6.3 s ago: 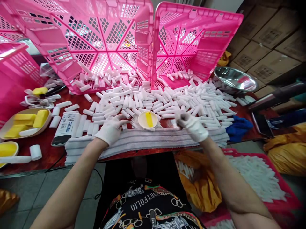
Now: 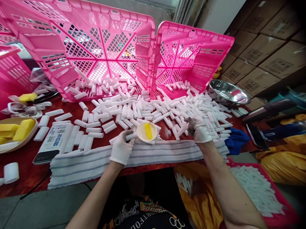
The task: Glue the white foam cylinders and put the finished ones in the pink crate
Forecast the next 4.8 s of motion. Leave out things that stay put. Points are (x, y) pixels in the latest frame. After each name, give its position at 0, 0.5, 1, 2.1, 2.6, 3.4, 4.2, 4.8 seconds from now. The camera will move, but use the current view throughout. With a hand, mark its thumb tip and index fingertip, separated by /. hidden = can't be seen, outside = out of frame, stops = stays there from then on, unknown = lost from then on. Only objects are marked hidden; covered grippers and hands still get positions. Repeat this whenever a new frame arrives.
white foam cylinder: (131, 136) (131, 136) (131, 136) (132, 137) (132, 137) (149, 151) (170, 164) hidden
white foam cylinder: (183, 129) hidden hidden (152, 133) (151, 138) (164, 147) (179, 167) hidden
left hand: (136, 136)/(132, 131) (136, 137)/(132, 132) (137, 137)/(132, 131) (136, 137)/(133, 131) (137, 137)/(133, 132) (155, 153)/(153, 147) (168, 154)/(168, 162) (120, 141)/(113, 136)

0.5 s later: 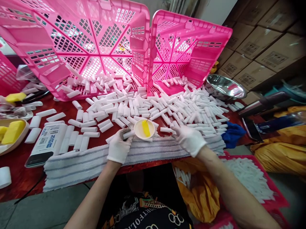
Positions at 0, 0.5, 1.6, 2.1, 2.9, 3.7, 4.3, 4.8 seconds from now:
white foam cylinder: (128, 134) (128, 134) (129, 135) (129, 135) (146, 149) (167, 161) hidden hidden
white foam cylinder: hidden hidden (149, 131) (149, 136) (161, 145) (176, 163) hidden hidden
white foam cylinder: hidden hidden hidden hidden (113, 141) (113, 141) (114, 138) (128, 132)
left hand: (133, 135)/(129, 130) (134, 135)/(128, 129) (133, 135)/(130, 129) (134, 135)/(130, 130) (152, 150)/(150, 144) (165, 151)/(165, 159) (117, 140)/(109, 135) (128, 135)/(127, 128)

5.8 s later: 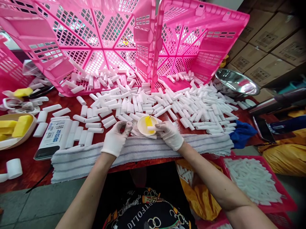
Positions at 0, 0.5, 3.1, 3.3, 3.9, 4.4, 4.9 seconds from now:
white foam cylinder: hidden hidden hidden hidden (176, 123) (175, 112) (152, 122)
left hand: (131, 125)/(129, 125) (139, 131)/(134, 127) (137, 134)/(134, 127) (136, 127)/(131, 122) (139, 121)/(136, 116) (138, 119)/(135, 116) (137, 120)/(135, 118)
right hand: (155, 129)/(154, 126) (158, 134)/(161, 130) (186, 118)/(184, 122) (182, 116)/(179, 121) (177, 123)/(174, 119) (172, 115)/(171, 113) (156, 124)/(155, 120)

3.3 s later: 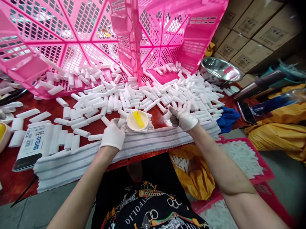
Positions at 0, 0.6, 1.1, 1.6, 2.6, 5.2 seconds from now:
white foam cylinder: hidden (165, 116) (163, 104) (141, 117) (143, 125) hidden
left hand: (125, 124)/(119, 120) (128, 118)/(124, 113) (124, 116)/(122, 113) (125, 116)/(123, 115) (127, 119)/(124, 116) (125, 125)/(122, 120)
right hand: (168, 107)/(167, 114) (165, 115)/(163, 112) (160, 107)/(159, 106) (145, 119)/(144, 115) (144, 125)/(144, 126) (174, 101)/(172, 106)

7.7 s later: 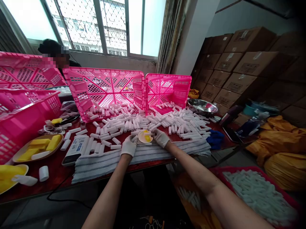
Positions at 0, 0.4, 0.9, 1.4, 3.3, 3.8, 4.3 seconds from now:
white foam cylinder: (134, 138) (133, 138) (134, 137) (134, 138) (161, 146) hidden hidden
left hand: (137, 138)/(134, 135) (136, 138)/(135, 135) (137, 138)/(135, 135) (138, 139)/(135, 136) (162, 140)/(162, 144) (140, 132)/(138, 130) (139, 136)/(136, 134)

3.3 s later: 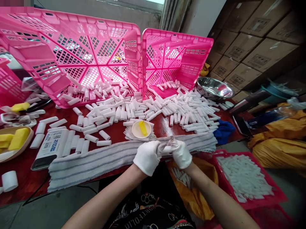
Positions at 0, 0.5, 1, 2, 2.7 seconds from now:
white foam cylinder: hidden hidden (167, 115) (146, 127) (146, 132)
left hand: (162, 143)/(161, 145) (134, 124)/(132, 120) (133, 131)/(130, 127) stops

